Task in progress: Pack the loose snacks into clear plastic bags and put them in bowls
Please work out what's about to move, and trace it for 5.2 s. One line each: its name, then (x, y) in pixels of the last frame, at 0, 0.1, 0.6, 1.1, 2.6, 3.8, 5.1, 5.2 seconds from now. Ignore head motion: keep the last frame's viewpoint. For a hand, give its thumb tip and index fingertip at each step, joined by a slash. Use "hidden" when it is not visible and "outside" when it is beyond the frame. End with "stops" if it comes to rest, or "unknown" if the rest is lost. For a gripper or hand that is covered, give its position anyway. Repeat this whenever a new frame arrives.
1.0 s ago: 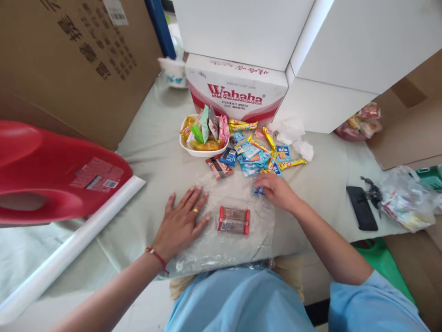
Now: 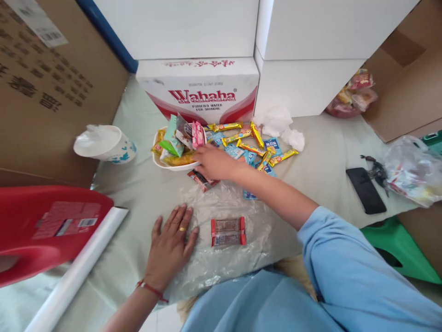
pink wafer packet: hidden hidden hidden hidden (251, 132) (224, 233) (232, 226) (232, 226)
clear plastic wrap sheet: (224, 240) (224, 240) (224, 240) (224, 240) (224, 240) (224, 240) (225, 251) (229, 253)
blue biscuit packet: hidden hidden hidden (251, 137) (232, 164) stops
left hand: (195, 231)/(193, 209) (195, 231)/(193, 209) (196, 230)/(195, 209) (196, 230)/(194, 210) (196, 230)/(194, 210) (196, 231)/(196, 210) (184, 301)/(199, 274) (186, 304)/(198, 287)
right hand: (197, 166)/(194, 162) (189, 174)/(183, 170) (251, 160)/(243, 146) (249, 145)/(246, 134) (253, 142)/(257, 131) (229, 246)/(219, 226) (259, 280)/(244, 259) (265, 276)/(252, 268)

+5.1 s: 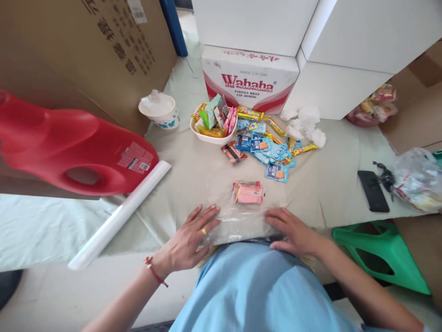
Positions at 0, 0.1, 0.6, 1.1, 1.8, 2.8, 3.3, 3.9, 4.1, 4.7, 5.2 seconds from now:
pink wafer packet: (249, 195) (249, 195) (249, 195) (243, 198) (254, 196) (249, 196) (251, 194) (251, 194) (246, 190) (246, 190) (259, 184)
clear plastic wrap sheet: (243, 214) (245, 218) (245, 199) (232, 194) (243, 192) (248, 196) (254, 192) (257, 194) (247, 191) (247, 191) (259, 195)
left hand: (209, 241)/(223, 224) (210, 244)/(220, 234) (216, 194)/(215, 198) (205, 188)/(202, 182) (245, 200)/(248, 194) (222, 191)/(217, 185) (249, 202)/(253, 191) (249, 207)/(254, 191) (252, 208)/(258, 193) (236, 197)/(242, 198) (251, 196)/(251, 183)
right hand: (271, 239)/(261, 220) (275, 238)/(265, 231) (276, 192)/(271, 195) (246, 194)/(240, 192) (245, 171)/(243, 163) (245, 209)/(235, 205) (256, 208)/(244, 197) (274, 193)/(273, 195) (258, 187)/(257, 190) (240, 205)/(244, 193) (262, 190)/(253, 184)

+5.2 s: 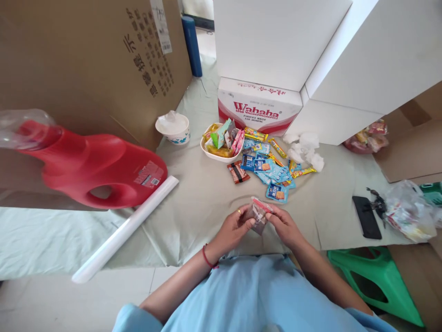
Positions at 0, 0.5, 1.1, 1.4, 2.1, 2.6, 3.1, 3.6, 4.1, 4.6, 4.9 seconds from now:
brown snack packet with red ends: (259, 217) (281, 220) (286, 227) (285, 228) (285, 229) (296, 229) (292, 221) (268, 217) stops
pink wafer packet: (261, 206) (288, 211) (298, 220) (296, 221) hidden hidden (294, 209) hidden hidden hidden hidden
clear plastic wrap sheet: (260, 214) (281, 218) (287, 227) (285, 227) (286, 228) (296, 229) (292, 220) (268, 217) stops
white square bowl: (222, 146) (222, 145) (223, 146) (241, 154) (259, 161) (277, 167) (274, 222) (270, 222) stops
bunch of assorted colourful snacks: (223, 138) (223, 138) (224, 139) (242, 142) (248, 140) stops
white paper cup with blue print: (174, 128) (174, 128) (174, 128) (174, 128) (174, 128) (174, 128) (174, 128) (174, 128) (198, 129) (275, 191) (274, 195)
crumpled white tissue: (170, 121) (170, 121) (170, 121) (170, 121) (170, 121) (170, 121) (170, 121) (170, 121) (195, 125) (234, 139) (262, 149)
left hand: (255, 219)/(255, 205) (225, 161)/(222, 154) (225, 163)/(222, 161) (240, 160)/(238, 160) unknown
right hand: (264, 214)/(256, 207) (286, 217)/(283, 210) (296, 227)/(291, 218) (295, 230)/(290, 218) (297, 230)/(291, 220) (310, 230)/(305, 219) (301, 216)/(289, 207) (280, 218)/(275, 212) (323, 228)/(318, 222) (273, 199)/(265, 191) (269, 197)/(266, 192)

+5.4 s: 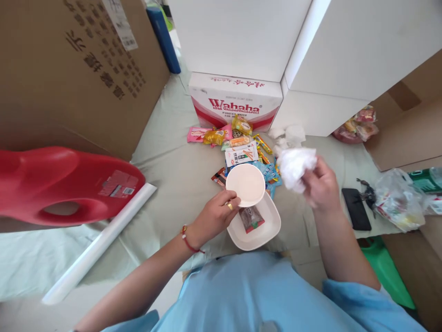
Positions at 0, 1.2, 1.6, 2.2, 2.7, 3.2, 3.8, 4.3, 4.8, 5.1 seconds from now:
brown snack packet with red ends: (251, 218) (251, 218) (251, 218) (251, 218) (251, 218) (251, 218) (255, 218) (334, 154) (326, 155) (320, 157)
clear plastic wrap sheet: (251, 218) (251, 218) (251, 218) (251, 218) (251, 218) (251, 218) (255, 218) (334, 154) (326, 155) (320, 157)
white square bowl: (254, 224) (254, 224) (254, 224) (254, 224) (254, 224) (254, 224) (256, 219) (339, 154) (327, 153) (325, 158)
white paper cup with blue print: (245, 185) hidden (283, 202) (286, 209) (407, 99) (385, 100) stops
clear plastic wrap sheet: hidden hidden hidden hidden hidden hidden hidden (303, 155) (304, 153) (305, 166)
right hand: (299, 167)/(300, 160) (351, 122)/(350, 124) (330, 210)/(317, 198) (311, 222)/(300, 222) (396, 111)/(400, 105) (341, 155)/(337, 156) (280, 236)/(270, 234) (344, 171)/(341, 169) (309, 157)/(306, 153) (307, 163)/(307, 169)

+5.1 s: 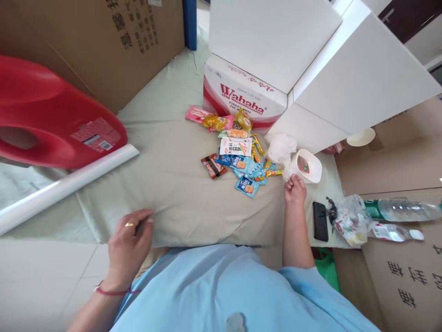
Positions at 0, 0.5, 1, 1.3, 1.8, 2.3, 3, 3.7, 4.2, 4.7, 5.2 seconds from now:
clear plastic wrap sheet: (289, 172) (239, 206) (204, 211) (215, 210) (219, 213) (228, 212) (239, 210) (241, 215) (253, 222) (238, 208) (222, 201)
left hand: (151, 219)/(154, 214) (241, 205)/(235, 205) (199, 215)/(192, 217) (206, 217)/(204, 214) (201, 209)/(194, 213) (200, 209)/(202, 207) (222, 215)/(216, 203) (203, 227)/(200, 216) (243, 246)/(247, 214) (213, 226)/(225, 238) (223, 230)/(222, 235)
right hand: (291, 170)/(290, 176) (244, 209)/(244, 209) (313, 170)/(311, 174) (275, 184)/(273, 183) (244, 206)/(243, 210) (258, 202)/(259, 205) (265, 203)/(266, 208) (271, 197)/(271, 203) (278, 198)/(278, 203) (272, 177)/(272, 180) (214, 214)/(216, 215)

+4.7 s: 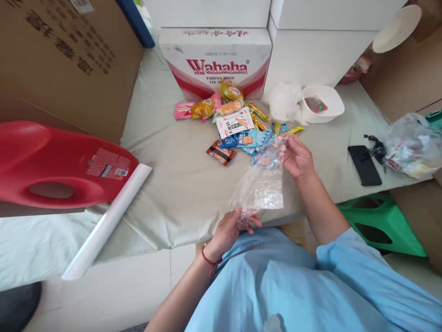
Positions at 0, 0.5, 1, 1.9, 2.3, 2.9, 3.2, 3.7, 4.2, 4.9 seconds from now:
clear plastic wrap sheet: (261, 183) (243, 182) (240, 179) (243, 198) (269, 190) (249, 187) (235, 188) (245, 186) (247, 187) (236, 195)
left hand: (241, 207)/(259, 215) (252, 207)/(254, 213) (242, 203)/(247, 204) (203, 211)/(198, 206) (233, 173)/(243, 196) (237, 186)/(233, 191) (201, 191)/(197, 194) (214, 195)/(217, 179) (216, 192)/(208, 202) (215, 203)/(203, 205)
right hand: (286, 136)/(287, 140) (239, 196)/(241, 196) (238, 196)/(242, 198) (273, 192)/(274, 189) (257, 170)/(263, 159) (252, 176)/(252, 162) (264, 162)/(263, 153) (272, 155)/(271, 149) (236, 208)/(234, 207) (234, 193)/(234, 195)

